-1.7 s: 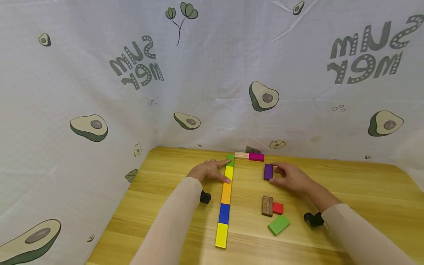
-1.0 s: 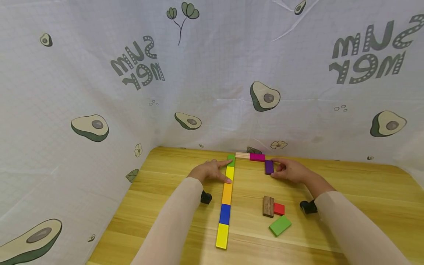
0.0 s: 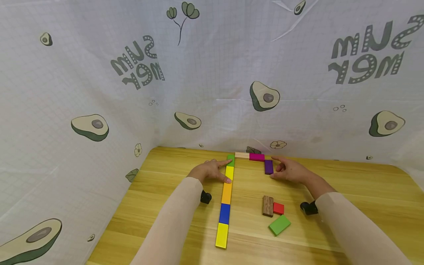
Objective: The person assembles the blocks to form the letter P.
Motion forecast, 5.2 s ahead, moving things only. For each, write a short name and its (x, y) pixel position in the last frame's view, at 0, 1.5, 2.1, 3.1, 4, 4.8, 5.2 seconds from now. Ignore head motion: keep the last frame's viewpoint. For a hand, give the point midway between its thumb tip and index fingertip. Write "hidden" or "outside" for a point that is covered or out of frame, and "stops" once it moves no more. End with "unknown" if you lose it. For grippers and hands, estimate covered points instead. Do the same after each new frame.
brown wood-grain block: (268, 205) (267, 206) (262, 206) (242, 182) stops
right hand: (279, 168) (276, 206) (276, 209) (256, 186) (255, 185) (264, 195) (279, 210)

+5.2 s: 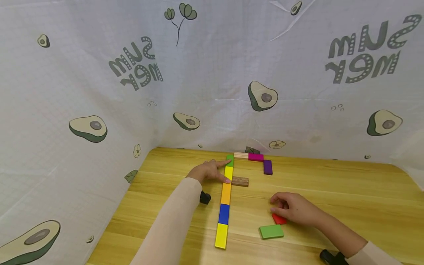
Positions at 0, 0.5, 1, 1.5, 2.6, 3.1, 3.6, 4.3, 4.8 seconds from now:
small red block: (279, 219) (279, 218) (276, 212) (262, 190) (253, 182) stops
green block: (272, 231) (272, 231) (272, 231) (272, 231) (272, 231) (272, 231) (272, 231) (272, 231) (267, 242)
right hand: (278, 210) (288, 222) (287, 217) (271, 195) (263, 186) (263, 186) (263, 185) (276, 220) (277, 238)

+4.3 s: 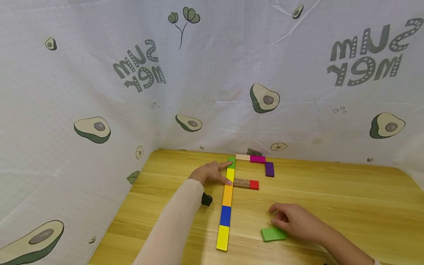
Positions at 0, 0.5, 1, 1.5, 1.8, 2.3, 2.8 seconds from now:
green block: (273, 234) (268, 243) (267, 243) (266, 216) (269, 197) (268, 183) (268, 182)
right hand: (278, 222) (278, 240) (275, 247) (275, 221) (279, 202) (280, 187) (280, 186)

